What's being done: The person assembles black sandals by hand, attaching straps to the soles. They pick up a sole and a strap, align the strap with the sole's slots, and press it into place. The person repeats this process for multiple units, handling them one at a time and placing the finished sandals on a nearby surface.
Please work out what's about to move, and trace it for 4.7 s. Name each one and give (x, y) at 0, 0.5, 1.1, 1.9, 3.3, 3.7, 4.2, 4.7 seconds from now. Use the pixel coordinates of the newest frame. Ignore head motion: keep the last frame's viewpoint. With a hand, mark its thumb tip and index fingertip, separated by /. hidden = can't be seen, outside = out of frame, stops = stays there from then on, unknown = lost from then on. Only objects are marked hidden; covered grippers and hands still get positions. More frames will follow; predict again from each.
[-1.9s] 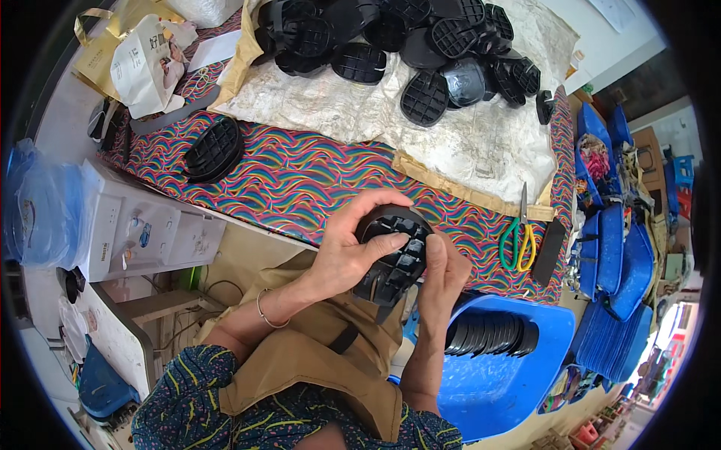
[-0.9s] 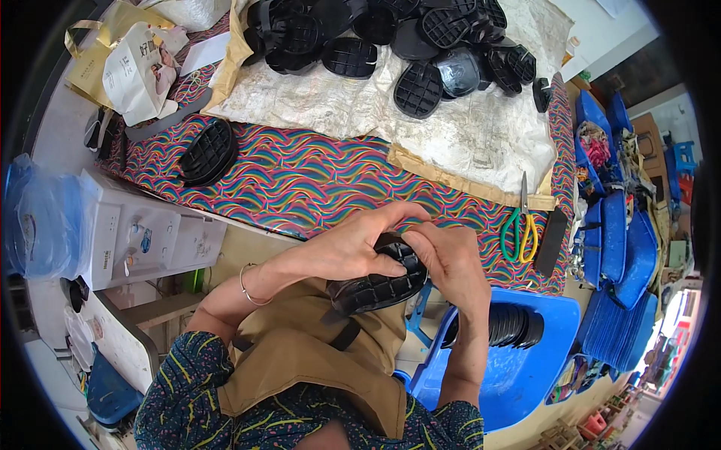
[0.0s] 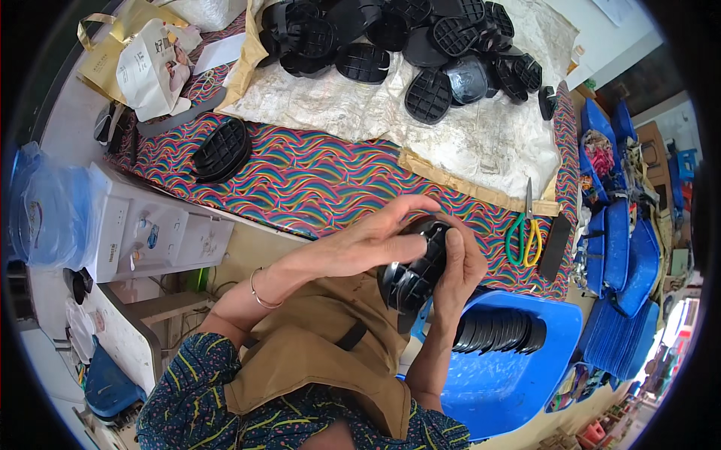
black sole piece with strap wrapped around its edge: (415, 264) (408, 270) (420, 259) (429, 253) (392, 234) (397, 234) (412, 229) (403, 228)
left hand: (425, 246)/(433, 208) (414, 247)/(435, 218) (409, 235)/(423, 219) (405, 254)/(429, 206) (398, 224)/(395, 194) (406, 224)/(396, 180) (399, 230)/(421, 186) (382, 231)/(410, 191)
right hand: (448, 233)/(438, 219) (443, 241)/(437, 230) (465, 233)/(456, 221) (474, 232)/(471, 218) (431, 259)/(420, 259) (427, 257)/(421, 267) (422, 238)/(427, 216) (412, 243)/(418, 216)

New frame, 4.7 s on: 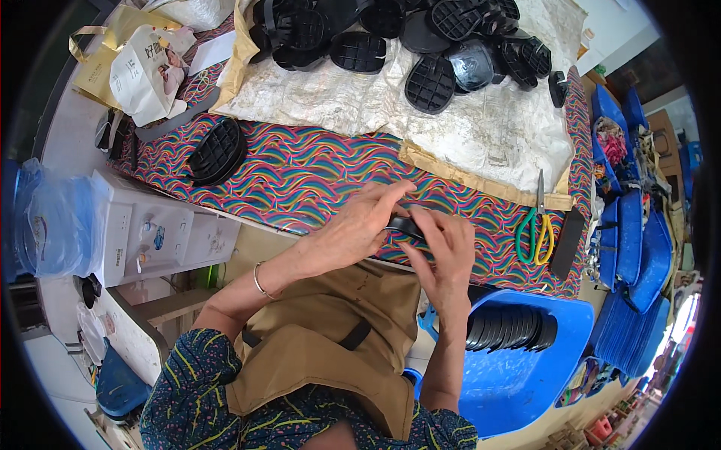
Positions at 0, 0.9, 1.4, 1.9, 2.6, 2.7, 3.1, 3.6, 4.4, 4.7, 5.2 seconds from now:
black sole piece with strap wrapped around its edge: (404, 227) (398, 224) (408, 221) (443, 222) (435, 213) (434, 211) (429, 206) (428, 206) (415, 265) (425, 235) (431, 220)
left hand: (384, 230)/(411, 187) (395, 231)/(405, 180) (388, 218)/(390, 203) (400, 202)/(387, 170) (396, 209)/(411, 185) (397, 210)/(416, 190) (405, 206)/(417, 196) (404, 211)/(426, 194) (396, 280)/(417, 292) (392, 244)/(411, 222) (383, 205)/(401, 214)
right hand: (415, 242)/(420, 215) (401, 231)/(404, 207) (403, 228)/(412, 205) (468, 216)/(469, 203) (424, 198)/(422, 195) (426, 196)/(425, 194) (442, 206)/(442, 196) (434, 210)/(440, 210) (465, 230)/(429, 225) (477, 233)/(456, 208) (473, 247)/(461, 223)

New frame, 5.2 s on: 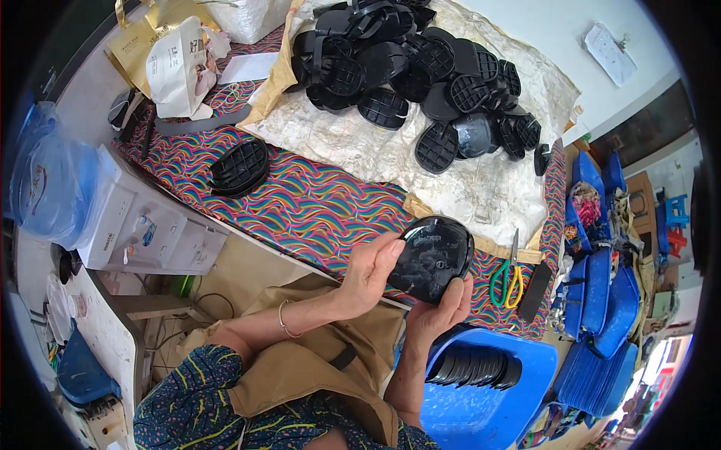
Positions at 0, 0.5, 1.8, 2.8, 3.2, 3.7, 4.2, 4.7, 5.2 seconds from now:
black sole piece with strap wrapped around its edge: (431, 259) (427, 263) (387, 287) (380, 262) (384, 255) (386, 245) (387, 239) (386, 232) (372, 225)
left hand: (399, 242)/(406, 252) (410, 245)/(423, 245) (394, 253)/(398, 261) (373, 228)/(408, 223) (375, 217)/(410, 218) (375, 207)/(406, 205) (369, 203)/(399, 197) (353, 193)/(399, 197) (337, 173)/(391, 184)
right hand: (461, 282)/(453, 263) (463, 279)/(449, 261) (422, 268)/(405, 263) (420, 266)/(409, 241) (421, 263)/(410, 243) (419, 261)/(420, 234) (390, 259)/(419, 222) (379, 256)/(412, 221) (425, 251)/(411, 227)

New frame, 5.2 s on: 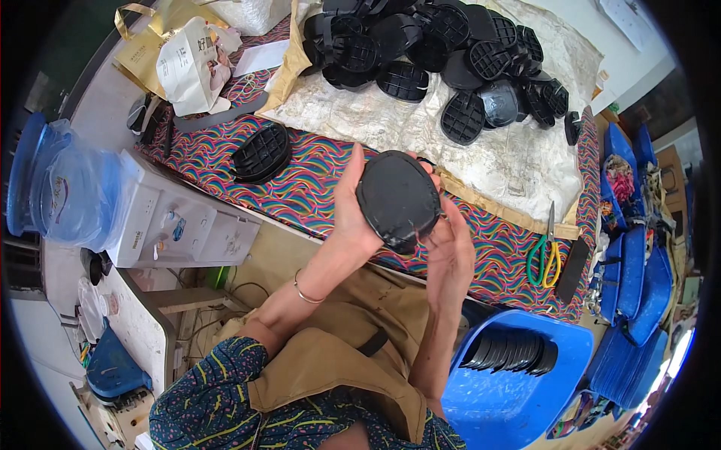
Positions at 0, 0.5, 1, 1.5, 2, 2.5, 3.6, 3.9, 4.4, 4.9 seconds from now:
black sole piece with strap wrapped around its edge: (398, 200) (405, 212) (431, 233) (436, 245) (444, 236) (439, 229) (257, 135) (257, 142) (264, 145) (265, 139)
left hand: (357, 148)/(415, 155) (364, 150)/(428, 167) (390, 162)/(459, 199) (407, 194)/(442, 213) (426, 202)/(450, 217) (420, 186)/(442, 215) (305, 123)/(277, 109) (300, 143)/(270, 119) (276, 170)/(272, 118) (274, 168)/(272, 119)
right hand: (455, 226)/(440, 201) (433, 250)/(421, 261) (469, 265)/(459, 265) (451, 236)/(454, 212) (459, 232)/(457, 210) (441, 224)/(448, 201) (421, 183)/(420, 178) (422, 185)/(419, 179) (330, 189)/(325, 173) (297, 183)/(291, 162)

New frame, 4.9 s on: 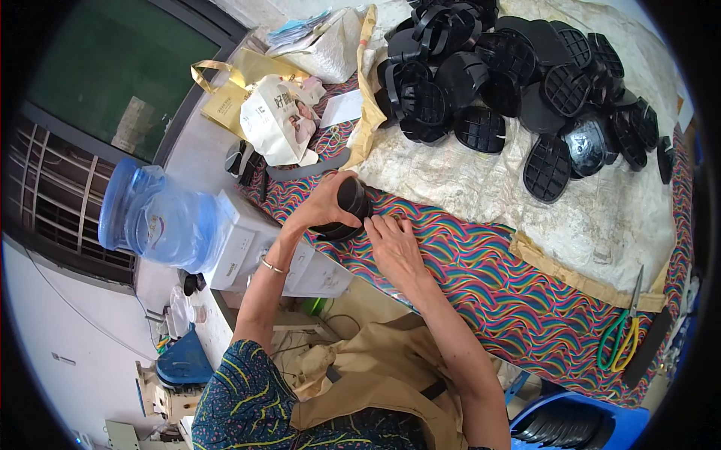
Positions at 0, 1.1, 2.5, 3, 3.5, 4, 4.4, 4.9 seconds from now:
black sole piece with strap wrapped around its edge: (344, 200) (346, 203) (328, 219) stops
long curved black and gray strap: (309, 170) (309, 170) (302, 181) (231, 199) (432, 411) (520, 364) (540, 318) (547, 311)
left hand: (356, 225)/(355, 175) (360, 230)/(357, 180) (318, 170)/(319, 168) (227, 175)/(233, 161) (456, 315)/(448, 321) (486, 378)/(484, 384) (507, 193)/(501, 133) (483, 103)/(476, 53)

